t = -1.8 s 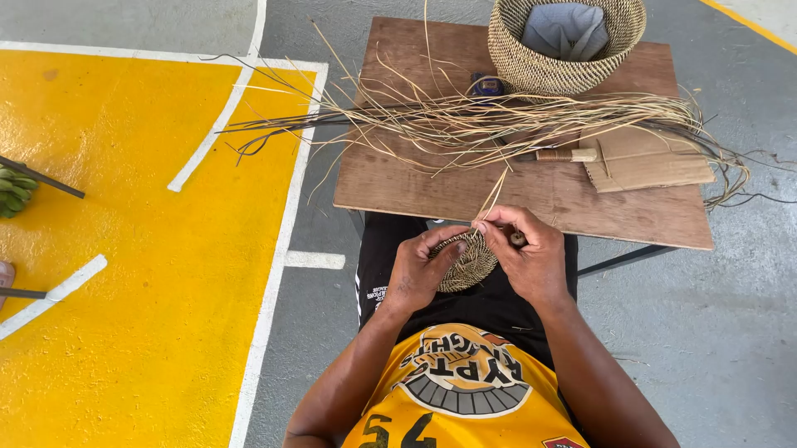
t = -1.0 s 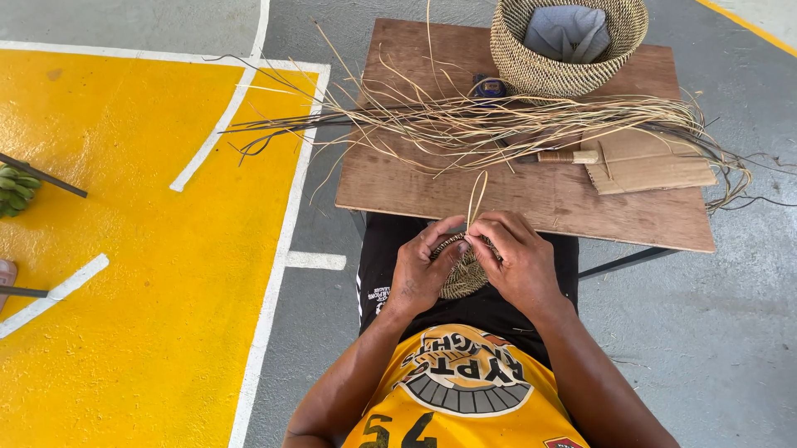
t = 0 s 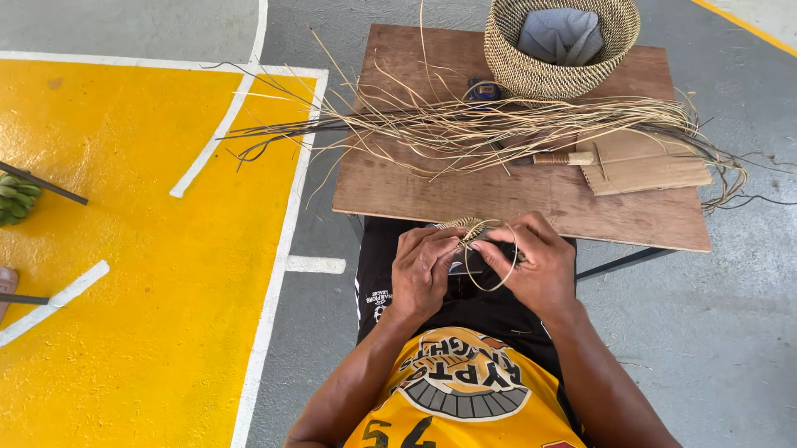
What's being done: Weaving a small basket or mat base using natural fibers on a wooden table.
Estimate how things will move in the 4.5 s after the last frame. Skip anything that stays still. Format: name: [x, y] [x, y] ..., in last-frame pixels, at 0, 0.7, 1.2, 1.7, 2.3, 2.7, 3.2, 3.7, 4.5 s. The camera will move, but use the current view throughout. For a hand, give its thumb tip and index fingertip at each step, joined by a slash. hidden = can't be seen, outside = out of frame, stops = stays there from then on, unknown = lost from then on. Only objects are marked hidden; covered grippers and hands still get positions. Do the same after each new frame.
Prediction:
small round woven base: [462, 233] [462, 257] [464, 260] [475, 268] [470, 289] [463, 286] [469, 279] [478, 253] [491, 236]
single tan fiber strand: [491, 263] [478, 239] [476, 252] [470, 228] [485, 249] [466, 237] [479, 237] [475, 232] [507, 186]
left hand: [458, 249]/[456, 241] [457, 254]/[454, 247] [460, 257]/[456, 253] [457, 257]/[458, 254] [464, 264]/[463, 257] [446, 253]/[446, 253] [468, 269]/[467, 265] [475, 248]/[481, 239] [479, 234]/[484, 224]
right hand: [476, 248]/[490, 233] [487, 244]/[481, 234] [483, 251]/[484, 241] [499, 235]/[504, 226] [496, 253]/[507, 245] [491, 269]/[499, 263] [496, 270]/[500, 264] [484, 214]/[510, 233] [535, 133]/[556, 162]

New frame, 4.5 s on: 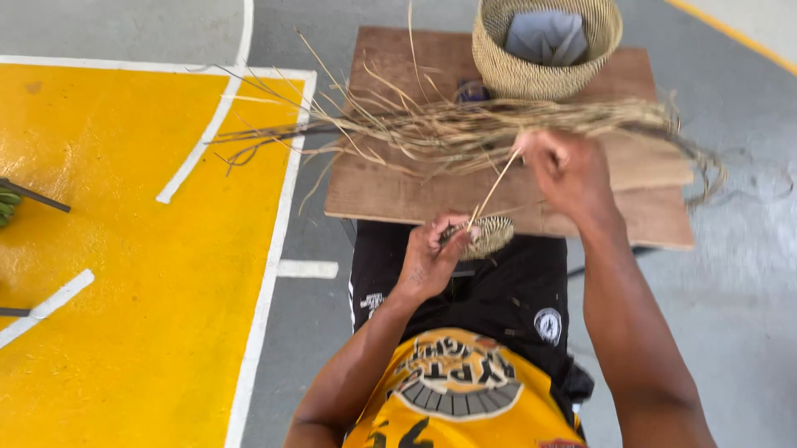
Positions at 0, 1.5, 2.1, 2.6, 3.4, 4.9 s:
small round woven base: [481, 236] [470, 240] [466, 242] [476, 250] [458, 218] [472, 243]
single tan fiber strand: [496, 187] [496, 172] [486, 186] [468, 205] [465, 205] [495, 170]
left hand: [469, 234]/[473, 225] [465, 229]/[470, 209] [464, 227]/[470, 207] [461, 232]/[465, 210] [451, 213]/[459, 193] [461, 227]/[468, 211]
right hand: [522, 135]/[543, 163] [490, 202]/[493, 188] [472, 220]/[475, 212] [534, 176]/[525, 175] [473, 191]/[471, 185] [486, 203]/[487, 186]

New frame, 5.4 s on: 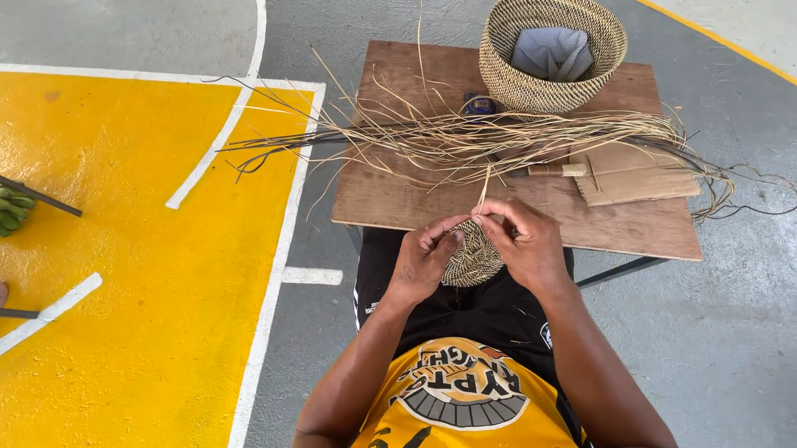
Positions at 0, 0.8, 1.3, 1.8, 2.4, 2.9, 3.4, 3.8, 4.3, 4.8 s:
small round woven base: [470, 253] [461, 252] [461, 237] [463, 249] [464, 250] [467, 247] [475, 244] [469, 243] [470, 254] [469, 260]
single tan fiber strand: [484, 187] [470, 253] [483, 267] [476, 245] [469, 231] [463, 240] [481, 206] [486, 204] [484, 195] [479, 195]
left hand: [462, 235]/[470, 220] [463, 260]/[463, 240] [463, 259]/[461, 242] [466, 255]/[463, 240] [463, 253]/[466, 239] [460, 249]/[467, 234] [466, 244]/[467, 234] [461, 247]/[463, 235] [461, 241]/[461, 225] [465, 245]/[465, 226]
right hand: [478, 222]/[479, 210] [495, 244]/[494, 232] [477, 247]/[484, 229] [481, 247]/[482, 228] [478, 202]/[504, 224] [474, 230]/[473, 223] [499, 182]/[498, 177] [509, 157]/[530, 182] [539, 209]/[527, 189] [475, 223]/[477, 209]

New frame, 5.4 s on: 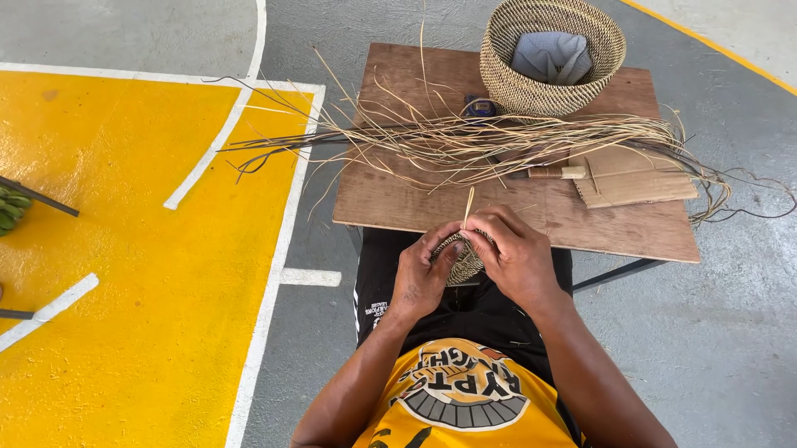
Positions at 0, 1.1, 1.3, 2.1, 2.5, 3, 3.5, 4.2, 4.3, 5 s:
small round woven base: [461, 256] [461, 244] [469, 240] [469, 252] [465, 257] [460, 258] [459, 258] [454, 244] [455, 242] [462, 247]
single tan fiber strand: [470, 205] [463, 233] [480, 206] [481, 202] [477, 196] [468, 205] [473, 213] [470, 250] [470, 256] [475, 257]
left hand: [460, 245]/[463, 224] [455, 245]/[457, 233] [456, 245]/[458, 233] [459, 248]/[464, 229] [460, 246]/[466, 227] [458, 246]/[462, 229] [457, 247]/[461, 227] [454, 253]/[453, 238] stops
right hand: [465, 236]/[468, 224] [460, 221]/[464, 216] [494, 173]/[518, 195] [541, 216]/[515, 188] [476, 229]/[476, 217] [466, 237]/[470, 223] [466, 243]/[473, 232] [483, 241]/[481, 225] [482, 249]/[476, 237] [505, 242]/[498, 219]

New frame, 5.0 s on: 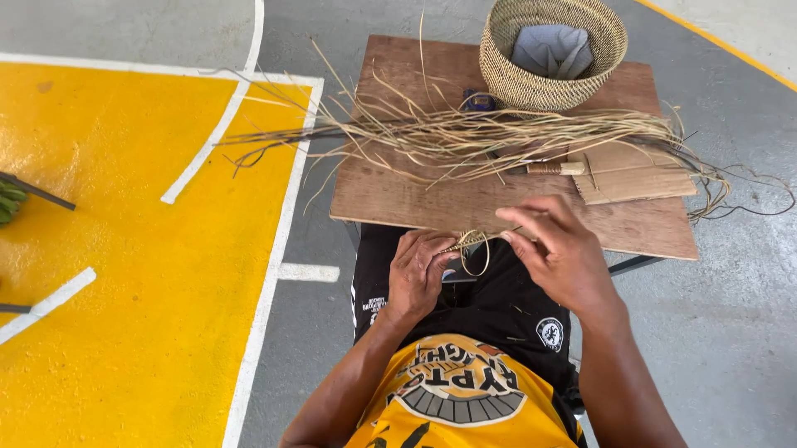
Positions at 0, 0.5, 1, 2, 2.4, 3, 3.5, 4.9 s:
small round woven base: [462, 244] [465, 252] [467, 253] [479, 254] [470, 256] [467, 264] [467, 265] [467, 277]
single tan fiber strand: [474, 254] [466, 240] [469, 257] [492, 224] [501, 204] [481, 209] [481, 209] [479, 227]
left hand: [457, 254]/[452, 238] [462, 257]/[458, 248] [460, 261]/[462, 249] [469, 257]/[468, 254] [465, 247]/[466, 242] [466, 248]/[467, 234] stops
right hand: [505, 240]/[498, 216] [463, 222]/[488, 233] [481, 241]/[481, 236] [508, 190]/[518, 205] [542, 166]/[534, 171] [477, 236]/[478, 223] [477, 236]/[479, 225] [473, 252]/[479, 244]

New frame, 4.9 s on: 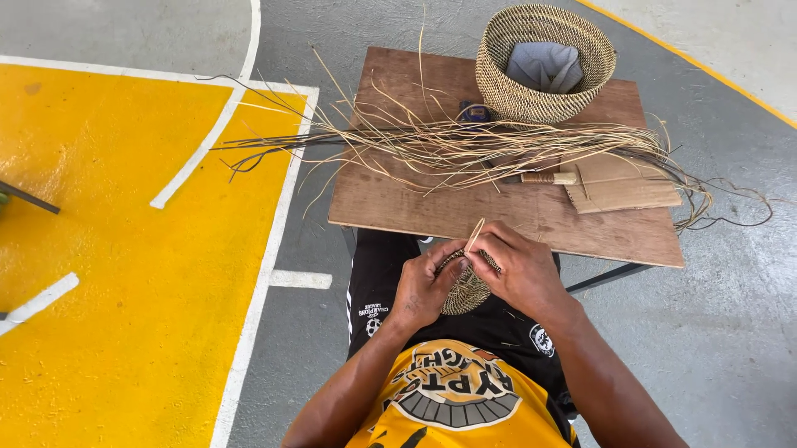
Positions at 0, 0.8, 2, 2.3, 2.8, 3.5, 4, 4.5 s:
small round woven base: [463, 281] [454, 253] [453, 253] [469, 249] [463, 255] [458, 262] [456, 267] [459, 272]
single tan fiber strand: [476, 233] [474, 267] [459, 240] [489, 207] [469, 205] [465, 210] [460, 215] [462, 224]
left hand: [465, 261]/[468, 243] [452, 261]/[451, 251] [457, 254]/[458, 247] [461, 253]/[458, 249] [455, 243]/[453, 231] [457, 246]/[454, 229] [456, 248]/[453, 229] [459, 255]/[457, 231]
right hand: [469, 257]/[475, 249] [472, 254]/[465, 245] [454, 228]/[483, 236] [522, 145]/[543, 168] [521, 194]/[506, 190] [464, 239]/[463, 229] [457, 239]/[460, 229] [461, 247]/[464, 238]

